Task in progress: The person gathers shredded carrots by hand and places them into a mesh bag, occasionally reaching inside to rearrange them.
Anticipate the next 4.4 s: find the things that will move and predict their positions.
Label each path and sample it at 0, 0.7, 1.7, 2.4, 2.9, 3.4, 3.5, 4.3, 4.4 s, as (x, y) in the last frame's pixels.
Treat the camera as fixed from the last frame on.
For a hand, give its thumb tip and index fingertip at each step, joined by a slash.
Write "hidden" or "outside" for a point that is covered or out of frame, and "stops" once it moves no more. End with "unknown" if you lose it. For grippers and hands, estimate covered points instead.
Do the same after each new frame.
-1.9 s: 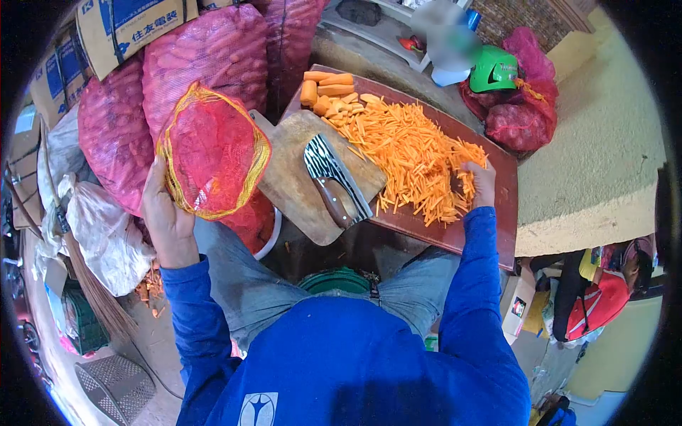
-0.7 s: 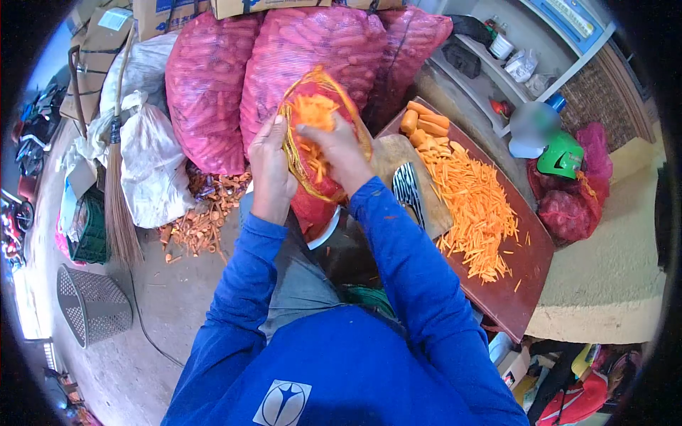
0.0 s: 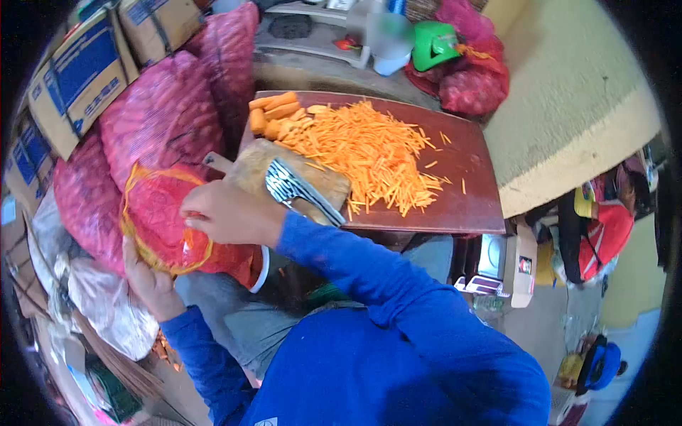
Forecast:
red mesh bag with yellow rim: (170, 222) (184, 219) (179, 224) (183, 226) (180, 220) (179, 205) (179, 206) (183, 198) (181, 198)
pile of shredded carrots: (368, 152) (372, 151) (360, 153) (359, 153) stops
handful of shredded carrots: hidden hidden hidden hidden (378, 136) (399, 123) (401, 121) (266, 99) (228, 118)
left hand: (130, 235)/(137, 216) (150, 240)/(151, 218) (160, 247)/(147, 227) (143, 240)/(150, 222) (140, 237)/(146, 215) (135, 218)/(140, 201) (135, 220)/(141, 202) (144, 204)/(148, 191) (142, 205)/(145, 192)
right hand: (193, 225)/(189, 216) (407, 183)/(417, 159) (371, 143)/(375, 120) (367, 144)/(373, 121) (376, 143)/(381, 122) (395, 130)/(393, 116) (396, 128)/(396, 114) (262, 108)/(262, 76) (225, 126)/(222, 94)

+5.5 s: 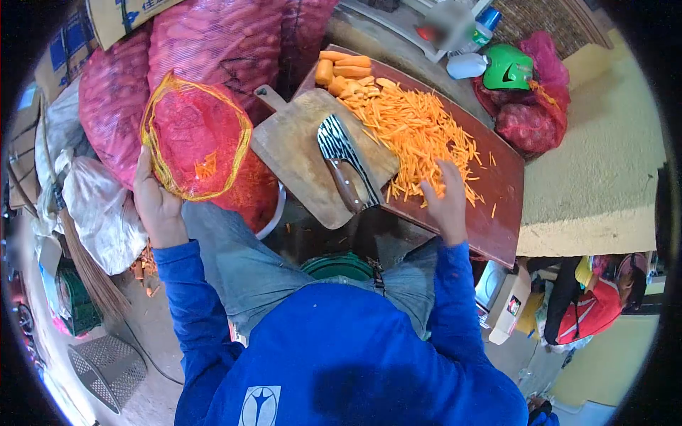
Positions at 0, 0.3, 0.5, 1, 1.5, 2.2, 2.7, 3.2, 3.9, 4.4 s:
red mesh bag with yellow rim: (198, 143) (210, 139) (210, 139) (208, 141) (214, 140) (215, 143) (221, 142) (214, 148) stops
pile of shredded carrots: (419, 136) (440, 141) (440, 132) (435, 127) (461, 128) (467, 141) (462, 139) (438, 134) (430, 123) (447, 127)
left hand: (145, 152)/(158, 133) (160, 141)/(174, 124) (161, 143)/(176, 127) (161, 144)/(174, 129) (170, 142)/(184, 127) (170, 149)/(183, 133) (178, 154)/(187, 134) (169, 154)/(183, 142) (173, 160)/(181, 148) (175, 151)/(188, 136)
right hand: (424, 184)/(439, 161) (424, 209)/(459, 181) (423, 177)/(454, 149) (436, 176)/(444, 146) (423, 170)/(427, 143) (468, 180)/(490, 168) (469, 165)/(475, 159) (473, 148)/(473, 144) (445, 115)/(439, 110) (464, 134)/(468, 129)

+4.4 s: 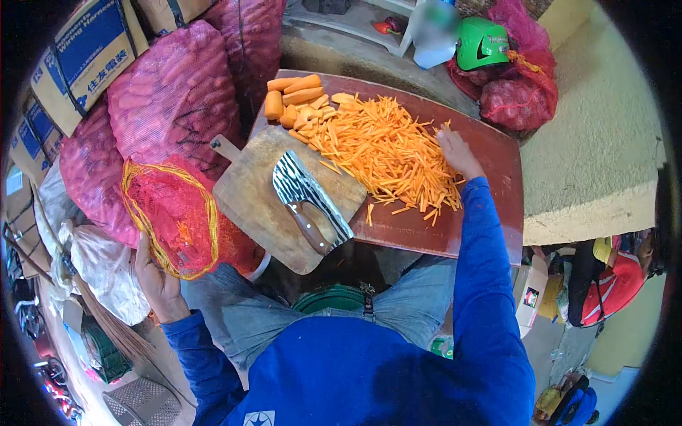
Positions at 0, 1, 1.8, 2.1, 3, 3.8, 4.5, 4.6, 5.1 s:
red mesh bag with yellow rim: (175, 217) (171, 214) (160, 222) (168, 220) (180, 195) (154, 215) (161, 218) (162, 218) (167, 222)
pile of shredded carrots: (392, 151) (342, 185) (342, 185) (342, 185) (342, 185) (342, 185) (385, 153) (387, 153) (381, 149)
handful of shredded carrots: hidden (416, 157) (443, 155) (441, 152) (237, 125) hidden hidden hidden hidden
left hand: (143, 234)/(151, 216) (131, 229)/(138, 210) (109, 230)/(118, 209) (124, 229)/(132, 213) (142, 200)/(145, 184) (111, 223)/(114, 205) (117, 239)/(121, 218) unknown
right hand: (438, 135)/(444, 126) (413, 167)/(419, 142) (444, 150)/(445, 133) (441, 149)/(441, 132) (231, 115)/(235, 91) (160, 201)/(154, 188) (436, 198)/(457, 179) (443, 202)/(466, 188) (415, 135)/(430, 125)

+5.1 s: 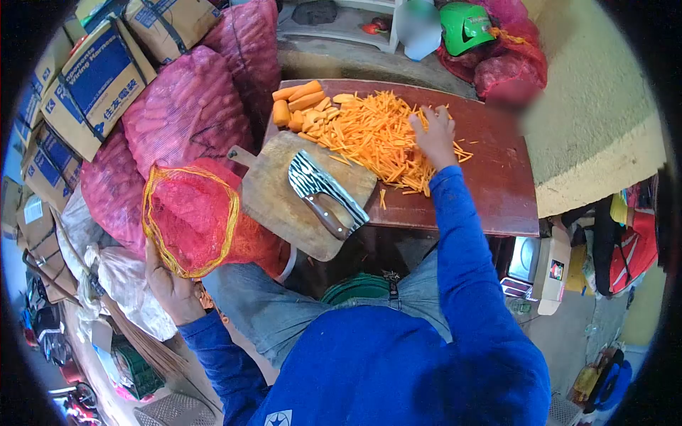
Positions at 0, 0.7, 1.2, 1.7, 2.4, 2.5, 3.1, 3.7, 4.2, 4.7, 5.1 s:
pile of shredded carrots: (384, 136) (389, 138) (380, 132) (381, 134) (382, 132) (382, 133) (365, 140) stops
handful of shredded carrots: hidden hidden hidden hidden hidden hidden (402, 145) (418, 142) (430, 122) (385, 105) (190, 162)
left hand: (167, 246)/(158, 225) (158, 240)/(164, 224) (167, 239)/(173, 223) stops
right hand: (412, 119)/(426, 109) (450, 128)/(457, 135) (380, 201)/(389, 156) (410, 185)/(427, 145) (401, 186)/(427, 142) (399, 177)/(425, 133) (395, 150)/(392, 122) (417, 145)/(414, 130) (426, 125)/(426, 114) (381, 110)/(379, 91) (185, 174)/(180, 151)

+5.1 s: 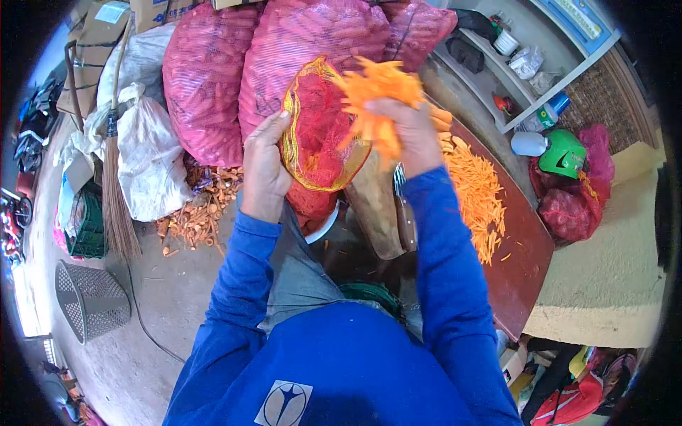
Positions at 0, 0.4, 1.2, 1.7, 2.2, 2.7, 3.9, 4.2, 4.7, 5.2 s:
red mesh bag with yellow rim: (322, 132) (304, 133) (311, 142) (318, 145) (321, 146) (315, 143) (302, 140) (304, 142) (303, 140) (297, 140)
handful of shredded carrots: hidden hidden hidden hidden (470, 200) (490, 200) (297, 160) hidden hidden hidden
left hand: (283, 115)/(292, 108) (264, 118)/(269, 108) (263, 127)/(274, 118) (273, 132)/(285, 124) (278, 136)/(289, 127) (273, 135)/(282, 128) (264, 129)/(269, 119) (266, 130)/(275, 120) (261, 130)/(270, 121) (252, 132)/(263, 123)
right hand: (368, 104)/(370, 81) (297, 148)/(306, 129) (475, 257)/(505, 240) (458, 206)/(485, 176) (461, 205)/(472, 188) (486, 200)/(491, 190) (295, 142)/(297, 134) (311, 115)/(306, 117) (338, 147)/(351, 124) (369, 146)/(373, 123)

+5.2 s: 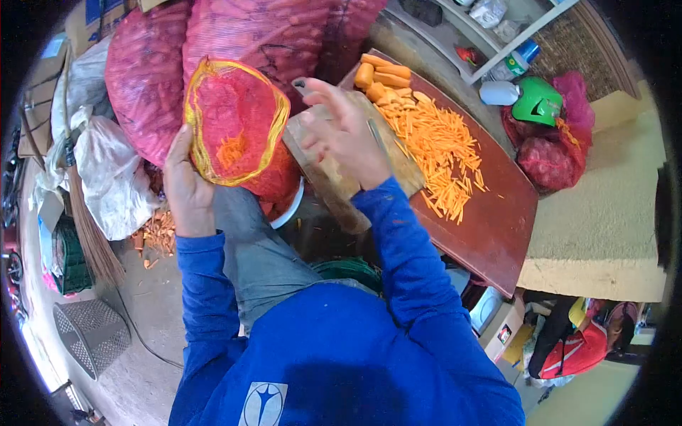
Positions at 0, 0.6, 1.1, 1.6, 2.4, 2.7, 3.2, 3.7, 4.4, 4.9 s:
red mesh bag with yellow rim: (235, 126) (238, 133) (241, 131) (241, 129) (237, 124) (230, 139) (234, 128) (238, 133) stops
pile of shredded carrots: (439, 149) (435, 151) (434, 145) (419, 148) (419, 148) (419, 148) (419, 148) (437, 160) (432, 150) (429, 148)
handful of shredded carrots: hidden hidden (440, 146) (448, 152) (381, 87) (229, 97) hidden hidden hidden hidden
right hand: (307, 117)/(311, 90) (444, 109)/(457, 100) (432, 158)/(444, 130) (447, 158)/(450, 142) (381, 91)/(378, 73) (216, 105)/(218, 81) (242, 116)/(234, 112) (445, 220)/(480, 199) (458, 175)/(470, 154) (479, 138)/(475, 137)

